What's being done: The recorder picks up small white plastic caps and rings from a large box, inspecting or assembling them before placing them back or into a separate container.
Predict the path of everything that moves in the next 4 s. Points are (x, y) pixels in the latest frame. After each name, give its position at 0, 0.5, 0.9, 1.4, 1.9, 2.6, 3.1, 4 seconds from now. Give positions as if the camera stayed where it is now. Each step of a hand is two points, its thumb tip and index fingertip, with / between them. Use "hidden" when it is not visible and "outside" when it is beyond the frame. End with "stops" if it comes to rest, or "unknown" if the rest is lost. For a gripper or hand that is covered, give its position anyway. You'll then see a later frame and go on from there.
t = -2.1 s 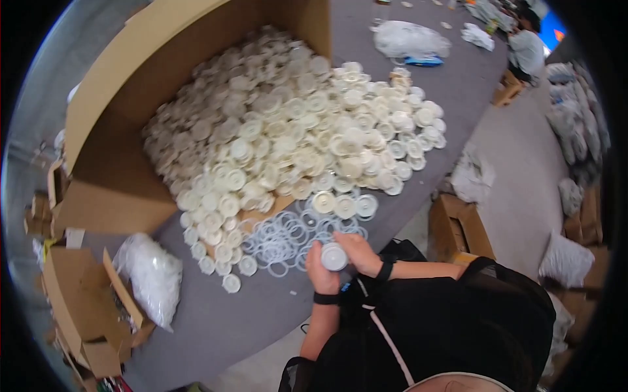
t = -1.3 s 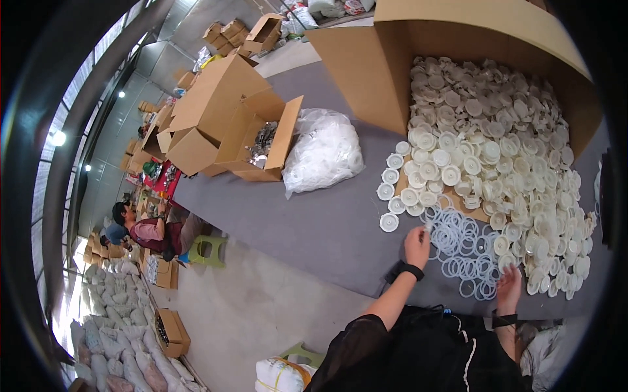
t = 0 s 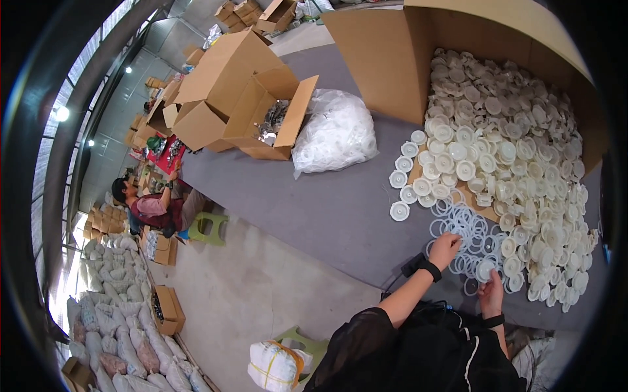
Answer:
white plastic cap: (486, 270) (489, 272) (489, 271) (488, 270) (489, 279) (477, 265) (477, 261) (463, 283)
left hand: (459, 243)/(458, 239) (464, 241)/(463, 239) (479, 229)/(480, 224) (479, 246)/(478, 242) (437, 217)/(435, 213) (453, 250)/(453, 246) (464, 259)/(463, 259) (466, 265)/(470, 266)
right hand: (495, 270)/(491, 272) (498, 272)/(492, 273) (496, 273)/(491, 275) (497, 272)/(492, 280) (497, 284)/(494, 288) (483, 271)/(480, 268) (483, 274)/(481, 268) (480, 273)/(470, 281)

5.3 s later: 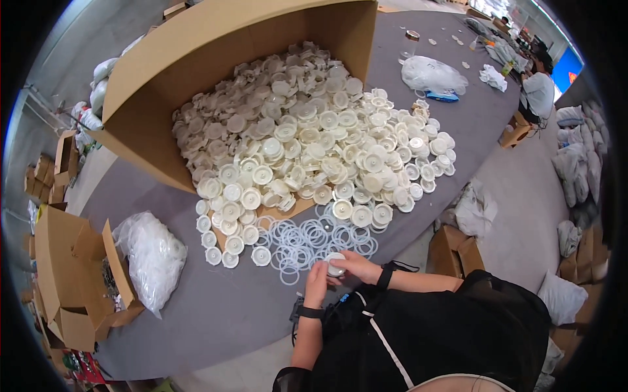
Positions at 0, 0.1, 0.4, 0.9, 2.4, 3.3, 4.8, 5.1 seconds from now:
white plastic cap: (335, 264) (338, 261) (341, 259) (327, 256) (332, 282) hidden hidden hidden
white plastic cap: (249, 234) (249, 234) (249, 234) (249, 234) (249, 234) (267, 224) (342, 251) (346, 248)
left hand: (315, 264)/(319, 265) (307, 262)/(306, 261) (280, 271)/(277, 270) (318, 260)/(317, 260) (322, 263)/(323, 269) (293, 224)/(287, 218) (309, 240)/(307, 237) (312, 243)/(310, 240)
right hand: (334, 260)/(331, 261) (339, 258)/(337, 261) (345, 251)/(342, 259) (336, 252)/(332, 254) (332, 264)/(333, 279) (354, 242)/(343, 247) (349, 249)/(345, 250) (356, 244)/(351, 246)

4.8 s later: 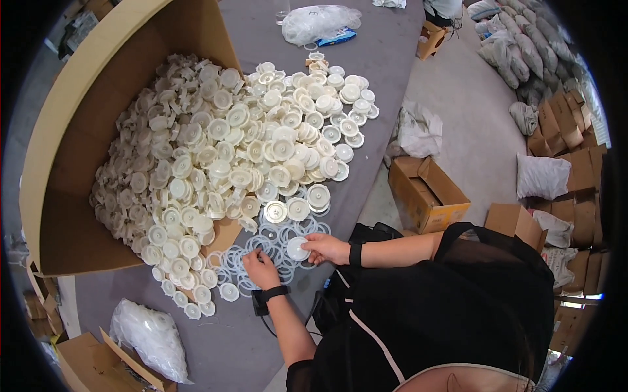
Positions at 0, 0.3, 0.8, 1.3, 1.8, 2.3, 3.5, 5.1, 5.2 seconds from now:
white plastic cap: (297, 248) (301, 243) (291, 252) (284, 257) (281, 255) (288, 269) (297, 223) hidden hidden
left hand: (263, 254)/(258, 251) (266, 255)/(263, 253) (273, 264)/(270, 263) (289, 271)/(286, 268) (277, 267)/(276, 267) (268, 264)/(277, 267) (247, 264)/(243, 262) (264, 279)/(264, 277) (256, 289)/(251, 290)
right hand: (301, 246)/(299, 248) (306, 237)/(304, 241) (297, 249)/(297, 250) (291, 257)/(292, 256) (292, 259)/(291, 258) (291, 254)/(290, 267) (298, 209)/(296, 219) (290, 268)/(291, 266) (292, 266)/(294, 265)

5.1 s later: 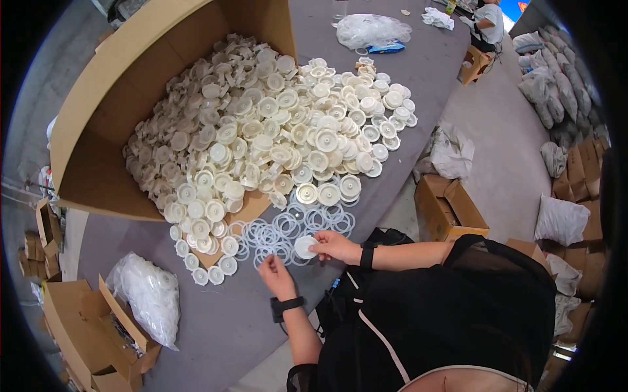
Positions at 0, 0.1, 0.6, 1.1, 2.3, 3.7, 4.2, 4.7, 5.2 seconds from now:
white plastic cap: (305, 247) (307, 246) (308, 248) (313, 245) (299, 244) (299, 251) (287, 241) (289, 238) (292, 239)
left hand: (281, 257)/(281, 256) (270, 267)/(264, 267) (278, 265)/(275, 264) (268, 261)/(263, 261) (289, 254)/(289, 253) (284, 250)/(295, 246) (288, 254)/(283, 241) (294, 252)/(287, 241) (297, 249)/(292, 242)
right hand: (310, 249)/(311, 248) (312, 247)/(314, 247) (312, 244)/(314, 248) (316, 241)/(318, 246) (310, 241)/(309, 243) (302, 234)/(302, 246) (301, 237)/(295, 236) (303, 241)/(297, 237) (305, 241)/(301, 237)

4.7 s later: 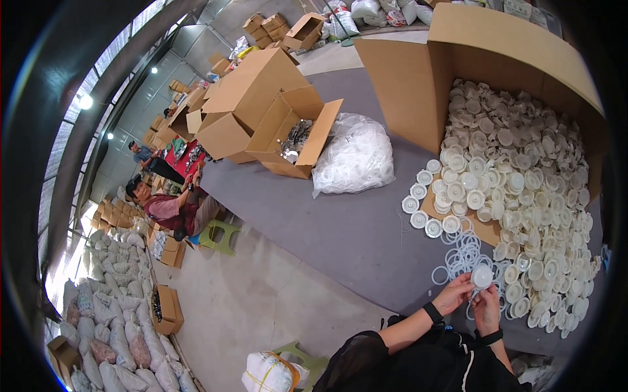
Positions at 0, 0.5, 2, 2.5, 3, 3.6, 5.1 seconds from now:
white plastic cap: (451, 224) (451, 224) (451, 224) (447, 221) (451, 278) (454, 296) (476, 279)
left hand: (473, 285)/(478, 275) (473, 287)/(476, 280) (452, 294)/(451, 295) (441, 232)/(442, 223) (444, 265)/(444, 269) (436, 227)/(435, 223) (465, 268)/(464, 268)
right hand: (484, 290)/(484, 283) (481, 291)/(482, 286) (485, 310)/(478, 311) (483, 313)/(476, 314) (454, 276)/(448, 275) (461, 299)/(453, 295) (477, 286)/(474, 282)

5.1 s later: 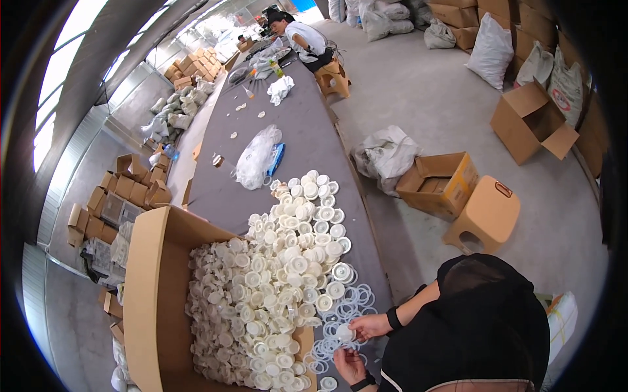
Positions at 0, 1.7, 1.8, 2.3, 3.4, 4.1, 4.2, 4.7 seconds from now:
white plastic cap: (345, 333) (351, 346) (353, 347) (371, 350) hidden hidden hidden hidden
white plastic cap: (329, 383) (329, 383) (329, 383) (329, 383) (330, 381) (364, 338) stops
left hand: (341, 349)/(342, 348) (336, 347)/(347, 345) (336, 346)/(348, 344) (357, 345)/(360, 347) (336, 379)/(328, 381) (361, 363)/(357, 365) (363, 364)/(359, 365) (348, 360)/(345, 359)
right hand: (352, 327)/(351, 330) (348, 336)/(357, 345) (349, 336)/(357, 346) (362, 342)/(370, 347) (350, 315)/(346, 314) (362, 333)/(363, 336) stops

